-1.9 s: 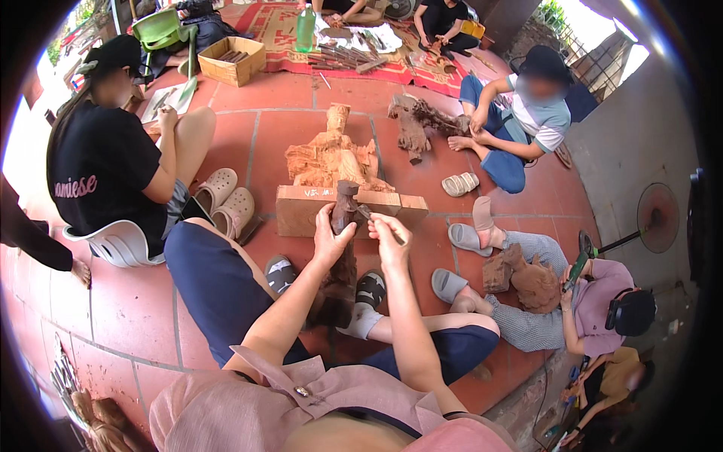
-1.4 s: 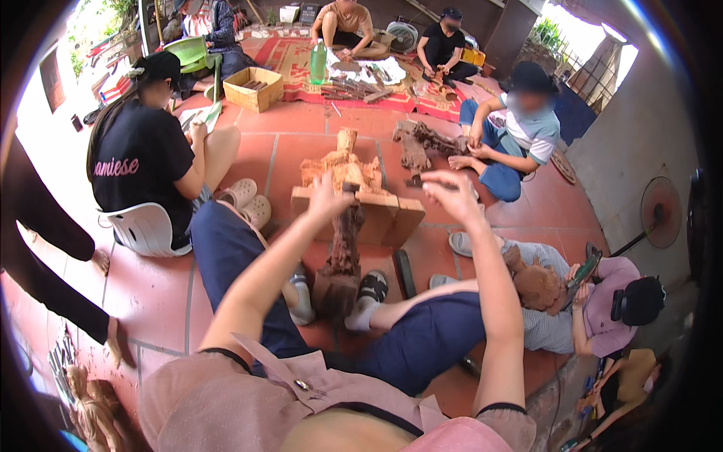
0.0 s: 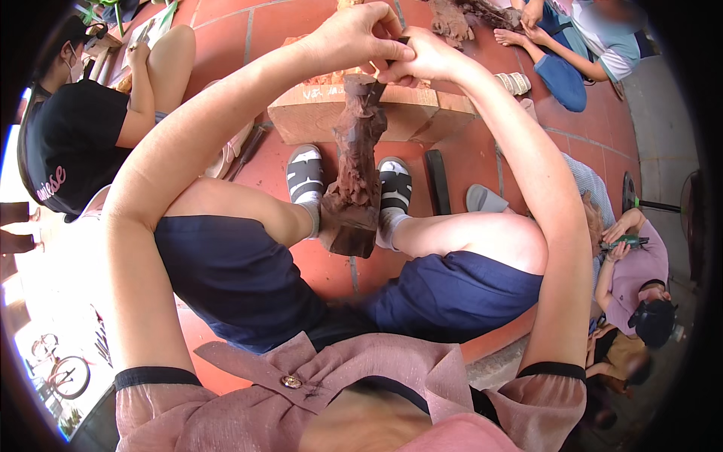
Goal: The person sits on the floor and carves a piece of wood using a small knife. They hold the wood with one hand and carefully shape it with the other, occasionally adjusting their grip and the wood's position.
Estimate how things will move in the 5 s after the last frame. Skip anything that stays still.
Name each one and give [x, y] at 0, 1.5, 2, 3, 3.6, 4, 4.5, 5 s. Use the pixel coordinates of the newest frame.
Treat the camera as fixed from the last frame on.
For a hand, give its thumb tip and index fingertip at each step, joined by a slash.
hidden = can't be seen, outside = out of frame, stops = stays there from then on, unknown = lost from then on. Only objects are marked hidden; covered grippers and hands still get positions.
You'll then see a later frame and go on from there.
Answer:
flat steel carving knife: [398, 47] [398, 62] [393, 63] [389, 55] [389, 67] [387, 53] [361, 46] [347, 50]
left hand: [405, 52]/[395, 39] [393, 64]/[410, 47] [392, 64]/[410, 49] [387, 55]/[393, 44] [390, 65]/[402, 60] [393, 34]/[387, 30] [363, 41]/[370, 43] [354, 41]/[362, 39]
right hand: [386, 79]/[392, 68] [379, 94]/[377, 69] [377, 94]/[376, 78] [371, 94]/[378, 81] [373, 90]/[383, 80] [376, 79]/[375, 72] [365, 83]/[370, 72] [359, 84]/[365, 73]

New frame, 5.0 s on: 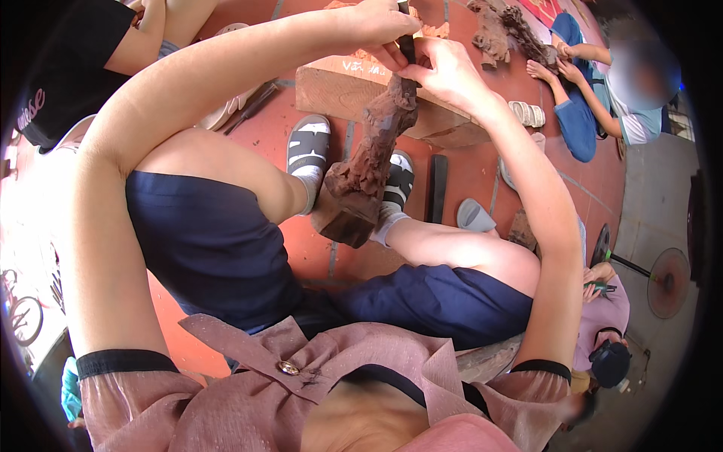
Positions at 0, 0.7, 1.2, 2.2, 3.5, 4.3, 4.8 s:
flat steel carving knife: [406, 34] [398, 44] [408, 38] [420, 47] [374, 41] [377, 37] [433, 62]
left hand: [418, 29]/[426, 30] [404, 28]/[405, 39] [423, 34]/[423, 33] [420, 53]/[431, 45] [375, 39]/[384, 32] [380, 42]/[389, 34] [450, 46]/[452, 49]
right hand: [405, 72]/[413, 62] [398, 69]/[410, 57] [407, 64]/[414, 52] [413, 78]/[415, 61] [380, 74]/[379, 57] [386, 74]/[388, 64] [425, 84]/[431, 84]

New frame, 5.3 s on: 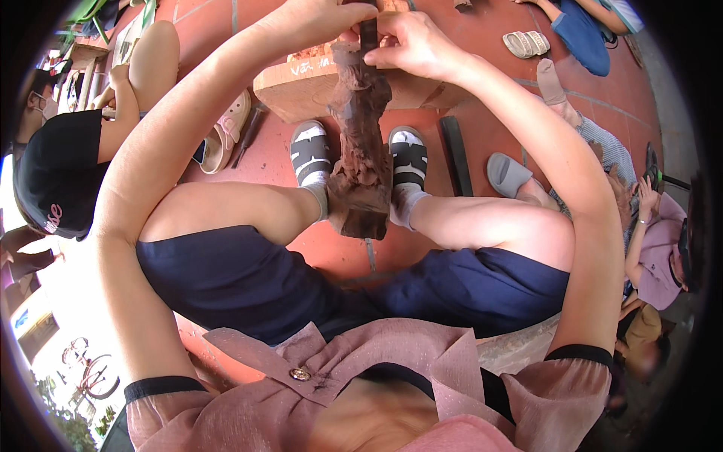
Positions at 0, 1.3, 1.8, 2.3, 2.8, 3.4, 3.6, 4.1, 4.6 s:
dark brown wooden carving: [360, 141] [360, 142] [359, 143] [359, 143] [357, 154] [358, 156] [360, 155] [358, 155] [352, 153]
flat steel carving knife: [368, 29] [372, 33] [432, 20] [423, 41] [416, 55] [401, 54] [395, 50] [392, 51] [391, 11]
left hand: [373, 10]/outside [380, 18]/[386, 7] [328, 12]/outside [424, 1]/outside [411, 54]/[429, 45] [394, 53]/[392, 44] [390, 47]/[388, 39] [384, 56]/[395, 46] [390, 19]/[375, 6]
right hand: [372, 59]/[367, 41] [371, 57]/[364, 38] [405, 40]/[408, 35] [382, 66]/[389, 63] [385, 78]/[386, 42] [374, 91]/[369, 79] [375, 89]/[372, 77] [371, 93]/[373, 84] [364, 52]/[364, 36]

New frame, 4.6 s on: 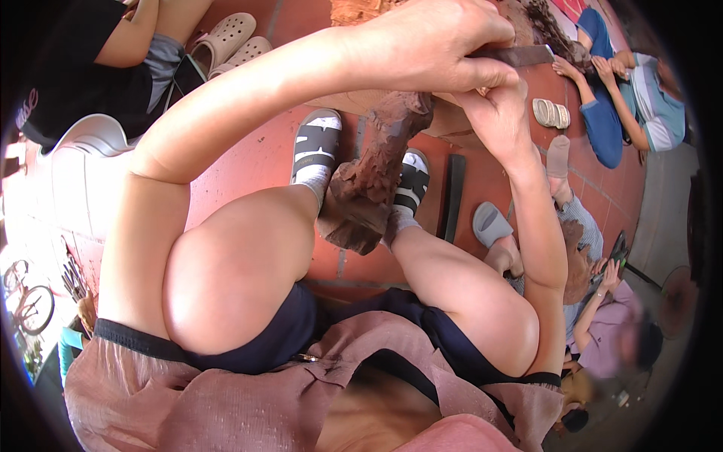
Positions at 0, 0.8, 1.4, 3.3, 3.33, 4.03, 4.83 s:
flat steel carving knife: [497, 58] [390, 59] [395, 49] [372, 63] [373, 63] [365, 65] [362, 76]
left hand: [502, 71]/[489, 46] [402, 38]/[401, 55] [406, 22]/[409, 41] [386, 42]/[388, 53] [386, 42]/[386, 53] [369, 46]/[374, 43] [370, 58]/[365, 57]
right hand: [443, 77]/[449, 61] [401, 81]/[409, 60] [400, 70]/[410, 56] [387, 83]/[389, 66] [387, 84]/[389, 66] [376, 77]/[378, 68] [384, 73]/[382, 65]

